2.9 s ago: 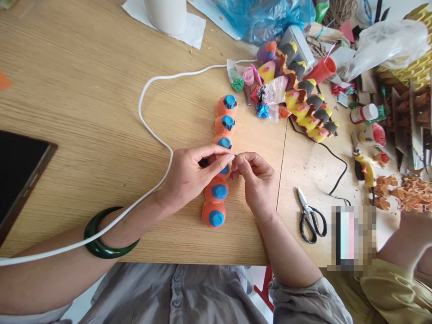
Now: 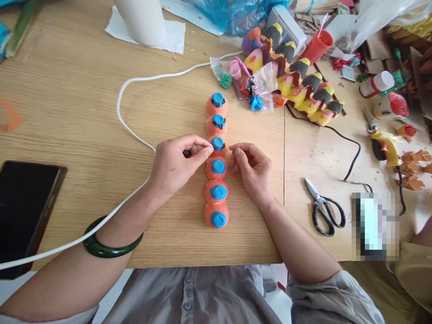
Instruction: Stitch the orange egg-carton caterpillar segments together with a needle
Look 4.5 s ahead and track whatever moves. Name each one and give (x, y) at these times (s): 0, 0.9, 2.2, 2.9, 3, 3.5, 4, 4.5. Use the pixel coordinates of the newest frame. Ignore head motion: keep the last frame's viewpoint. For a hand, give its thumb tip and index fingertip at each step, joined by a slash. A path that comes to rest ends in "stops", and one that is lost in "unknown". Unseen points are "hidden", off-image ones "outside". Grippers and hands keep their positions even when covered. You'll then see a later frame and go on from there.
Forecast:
small black clay lump: (187, 153) (187, 151) (185, 150) (184, 148) (184, 148) (194, 151) (207, 155) (223, 160)
left hand: (214, 149)/(212, 151) (210, 147)/(210, 149) (209, 146)/(209, 146) (207, 143)/(208, 143) (207, 142)/(208, 143) (214, 144)/(210, 142) (191, 125)/(194, 116) (222, 160)/(220, 107)
right hand: (234, 145)/(230, 150) (233, 147)/(229, 143) (234, 150)/(227, 144) (233, 150)/(227, 145) (233, 150)/(227, 145) (234, 151)/(227, 145) (238, 148)/(232, 143) (228, 165)/(219, 152)

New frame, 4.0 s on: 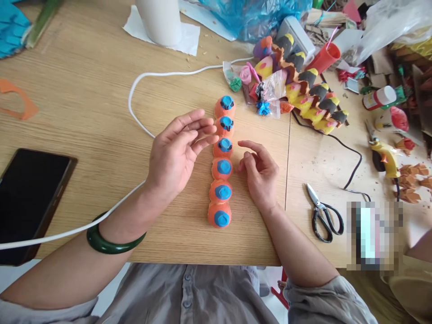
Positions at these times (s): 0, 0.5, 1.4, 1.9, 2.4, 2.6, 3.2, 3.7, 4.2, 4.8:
small black clay lump: (216, 155) (232, 161) (234, 160) (235, 157) (234, 158) (234, 157) (224, 153) (216, 149) hidden hidden
left hand: (204, 126)/(207, 118) (233, 162)/(235, 111) (235, 153)/(234, 157) (233, 155)/(241, 153) (235, 152)/(239, 156) (236, 151)/(235, 160) (232, 151)/(233, 149) (221, 139)/(228, 139) (227, 147)/(231, 140) (231, 156)/(239, 151)
right hand: (245, 151)/(240, 145) (235, 166)/(229, 154) (238, 163)/(237, 163) (237, 163)/(236, 154) (236, 163)/(235, 158) (235, 163)/(234, 158) (238, 163)/(236, 163) (244, 158)/(238, 154) (242, 158)/(236, 154) (238, 161)/(234, 157)

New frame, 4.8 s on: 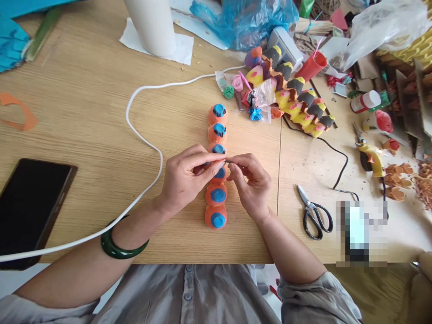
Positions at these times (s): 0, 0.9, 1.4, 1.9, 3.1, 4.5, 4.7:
left hand: (223, 162)/(230, 157) (223, 163)/(226, 164) (219, 159)/(214, 174) unknown
right hand: (230, 166)/(225, 162) (232, 162)/(224, 175) (222, 172)/(220, 164) (232, 164)/(229, 172) (232, 160)/(230, 174) (234, 158)/(233, 164) (232, 160)/(232, 163)

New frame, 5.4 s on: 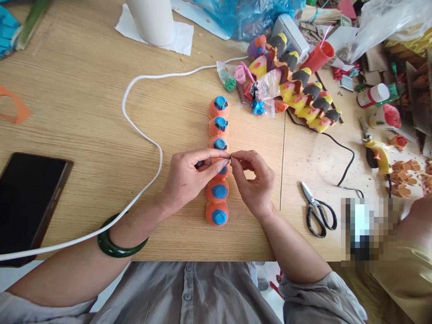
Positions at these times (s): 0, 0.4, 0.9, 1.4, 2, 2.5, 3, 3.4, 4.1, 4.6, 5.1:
small black clay lump: (200, 164) (200, 164) (201, 164) (199, 162) (201, 165) (203, 167) (203, 170) (204, 171) (205, 172) (204, 171) (200, 167)
left hand: (226, 161)/(229, 157) (228, 160)/(231, 157) (228, 159)/(232, 158) (229, 154)/(230, 160) (205, 134)/(213, 132) (234, 167)/(234, 156) (230, 164)/(235, 158) (214, 147)/(224, 141) (232, 165)/(237, 155) (235, 166)/(237, 159) (228, 158)/(231, 150)
right hand: (234, 160)/(229, 159) (233, 160)/(228, 158) (232, 160)/(230, 156) (228, 163)/(225, 158) (237, 154)/(237, 165) (238, 152)/(237, 167) (235, 155)/(233, 171) (242, 149)/(239, 165) (243, 149)/(238, 169) (236, 154)/(236, 176) (233, 155)/(232, 167)

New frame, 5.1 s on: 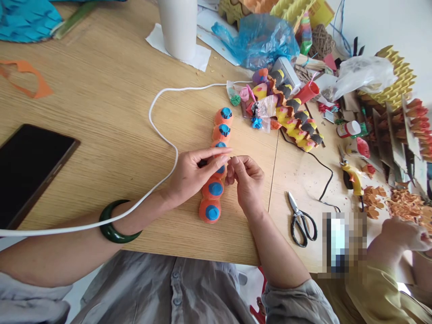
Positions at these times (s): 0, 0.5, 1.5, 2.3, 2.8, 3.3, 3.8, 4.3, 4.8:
left hand: (229, 157)/(231, 152) (222, 152)/(229, 149) (229, 156)/(230, 155) (227, 155)/(228, 158) (226, 159)/(232, 157) (227, 159)/(231, 158) (229, 158)/(228, 163) (226, 149)/(229, 156) (228, 160)/(233, 154)
right hand: (233, 155)/(230, 167) (237, 152)/(232, 166) (235, 154)/(230, 167) (235, 153)/(227, 163) (231, 155)/(223, 169) (234, 154)/(223, 171) (229, 163)/(226, 156) (238, 155)/(233, 163) (237, 154)/(231, 164)

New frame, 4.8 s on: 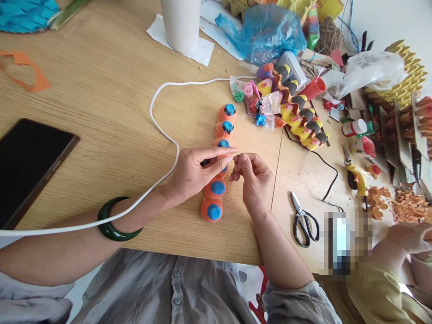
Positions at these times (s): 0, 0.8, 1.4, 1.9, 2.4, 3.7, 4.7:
left hand: (231, 158)/(237, 152) (232, 156)/(237, 154) (229, 151)/(233, 151) (228, 151)/(232, 152) (228, 152)/(232, 153) (218, 139)/(228, 138) (224, 151)/(230, 146)

